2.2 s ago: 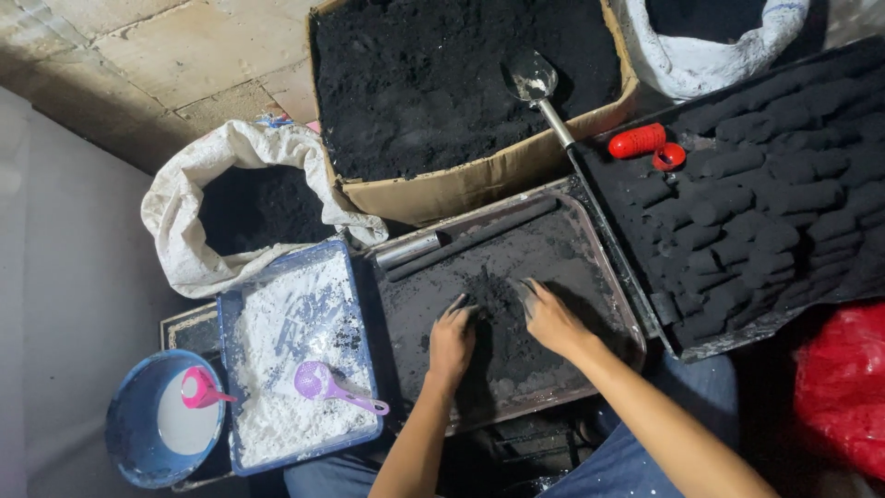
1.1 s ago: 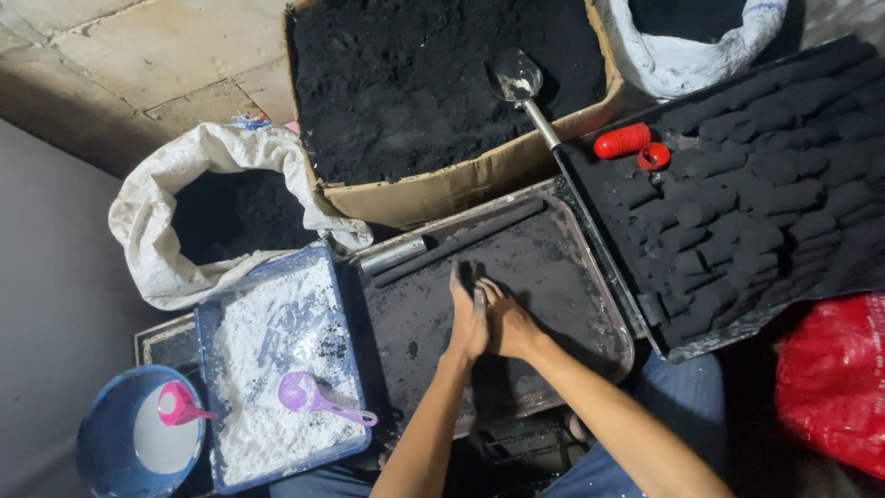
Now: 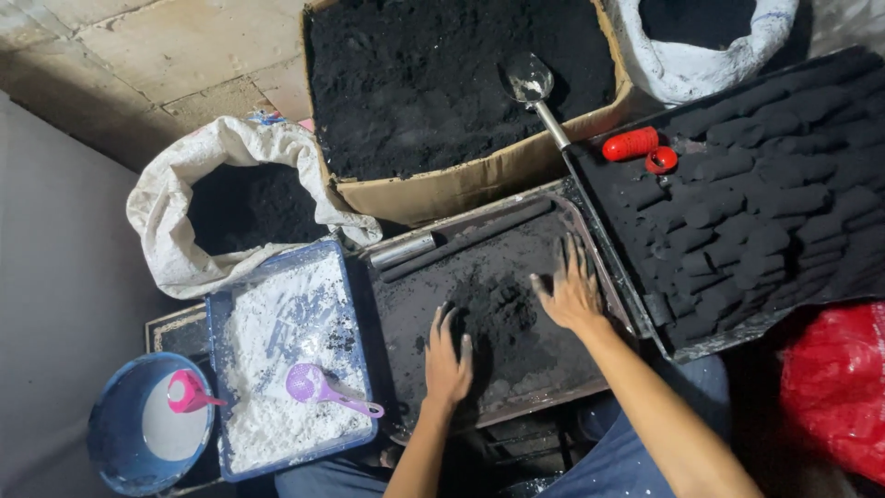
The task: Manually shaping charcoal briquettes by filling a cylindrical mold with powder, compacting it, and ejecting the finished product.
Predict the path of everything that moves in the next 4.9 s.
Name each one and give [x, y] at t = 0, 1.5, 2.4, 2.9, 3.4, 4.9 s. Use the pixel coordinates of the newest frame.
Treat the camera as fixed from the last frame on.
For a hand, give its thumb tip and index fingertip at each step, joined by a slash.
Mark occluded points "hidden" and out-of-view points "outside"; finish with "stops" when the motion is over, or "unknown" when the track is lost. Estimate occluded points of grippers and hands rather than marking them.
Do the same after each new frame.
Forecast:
left hand: [465, 334]/[453, 309] [469, 339]/[455, 309] [458, 335]/[456, 308] [466, 334]/[461, 309] [480, 344]/[475, 339] [477, 337]/[464, 334]
right hand: [531, 276]/[555, 246] [506, 315]/[506, 278] [489, 310]/[500, 304] [514, 305]/[517, 282] [507, 335]/[505, 318] [529, 295]/[551, 289]

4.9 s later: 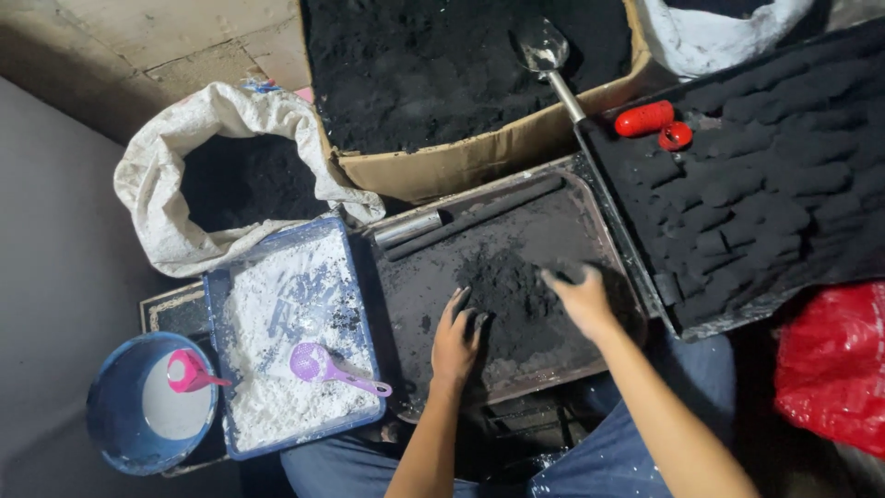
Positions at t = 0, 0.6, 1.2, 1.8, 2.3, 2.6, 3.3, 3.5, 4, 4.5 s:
pile of damp charcoal powder: [509, 293] [509, 293] [509, 293] [504, 290] [486, 300] [488, 298] stops
left hand: [488, 316]/[475, 313] [486, 314]/[475, 309] [486, 314]/[476, 307] [478, 313]/[472, 299] [483, 311]/[474, 283] [484, 314]/[479, 297] [475, 321]/[474, 308] stops
right hand: [542, 275]/[563, 269] [518, 194]/[521, 193] [533, 246]/[536, 237] [517, 249]/[525, 229] [492, 331]/[494, 286] [499, 319]/[498, 291] [512, 298]/[515, 291] [515, 292]/[515, 284] [499, 302]/[496, 291] [508, 308]/[517, 303]

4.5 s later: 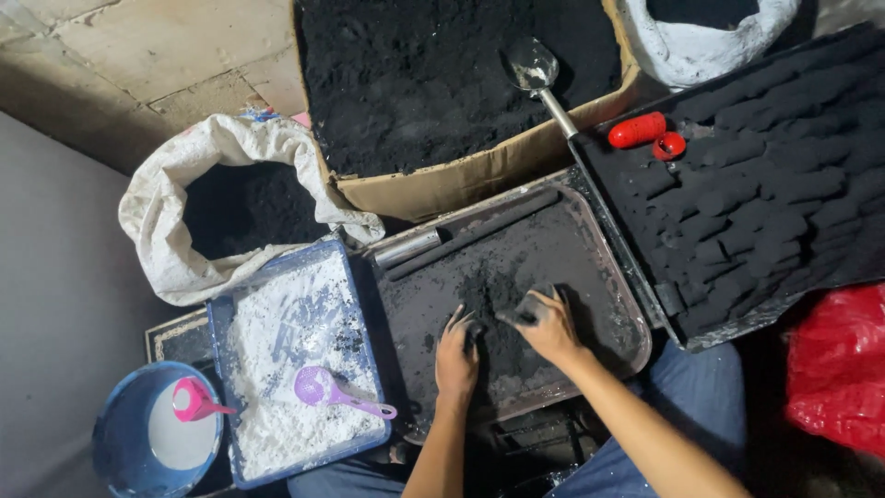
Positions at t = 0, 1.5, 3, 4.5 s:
pile of damp charcoal powder: [495, 313] [514, 310] [513, 313] [493, 303]
right hand: [510, 324]/[519, 319] [544, 303]/[542, 299] [531, 383]/[541, 289] [518, 321]/[513, 291]

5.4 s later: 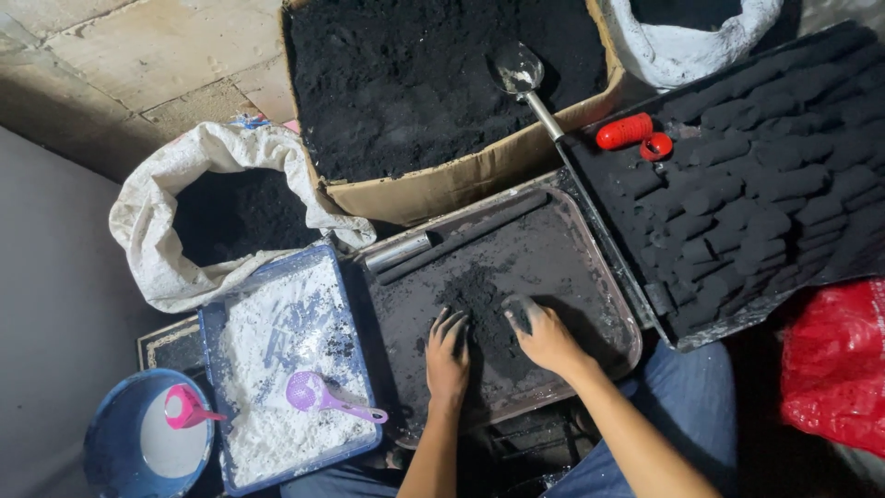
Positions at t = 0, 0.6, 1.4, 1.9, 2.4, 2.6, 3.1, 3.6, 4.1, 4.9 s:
left hand: [466, 330]/[468, 318] [473, 330]/[465, 318] [466, 334]/[461, 317] [468, 337]/[468, 327] [444, 318]/[447, 321] [392, 303]/[385, 313] [457, 330]/[445, 323] [477, 308]/[468, 282] [468, 330]/[469, 329] [383, 312]/[376, 303]
right hand: [510, 317]/[515, 304] [517, 320]/[521, 302] [516, 319]/[521, 304] [513, 314]/[521, 296] [518, 316]/[524, 304] [517, 315]/[526, 302] [511, 305]/[517, 298] [484, 355]/[474, 303] [505, 316]/[504, 316] [489, 314]/[496, 322]

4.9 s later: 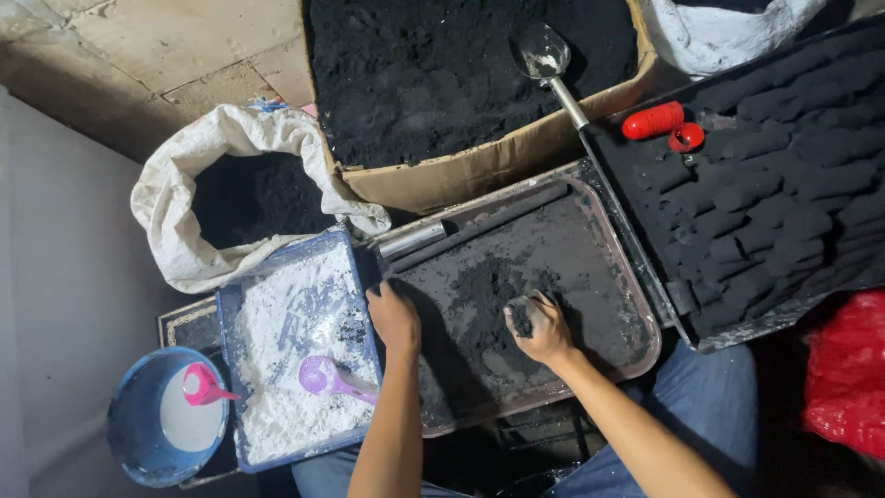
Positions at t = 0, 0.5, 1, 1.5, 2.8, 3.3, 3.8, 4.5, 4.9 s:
left hand: [396, 300]/[390, 291] [387, 300]/[389, 293] [391, 301]/[390, 294] [407, 270]/[408, 273] [398, 270]/[389, 262] [467, 326]/[463, 311] [464, 325]/[454, 300] [464, 326]/[457, 306] [470, 327]/[466, 310]
right hand: [503, 307]/[510, 315] [505, 308]/[510, 313] [504, 309]/[511, 313] [501, 308]/[509, 311] [504, 304]/[510, 314] [481, 323]/[492, 278] [484, 314]/[471, 301] [515, 284]/[508, 266] [499, 318]/[506, 279]

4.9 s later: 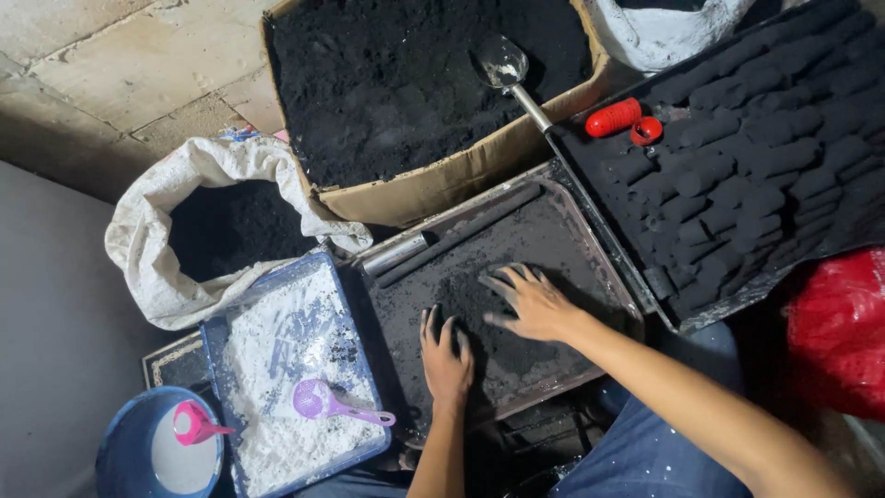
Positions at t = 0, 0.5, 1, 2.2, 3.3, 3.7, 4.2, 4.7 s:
left hand: [460, 333]/[454, 317] [458, 334]/[452, 319] [458, 332]/[451, 320] [456, 334]/[452, 322] [476, 341]/[472, 325] [469, 337]/[468, 325] [473, 335]/[465, 309] [464, 337]/[459, 333]
right hand: [487, 321]/[490, 282] [491, 313]/[485, 298] [511, 302]/[512, 290] [525, 316]/[511, 287] [503, 333]/[492, 323] [486, 338]/[476, 308] [494, 304]/[504, 270] [524, 314]/[508, 281]

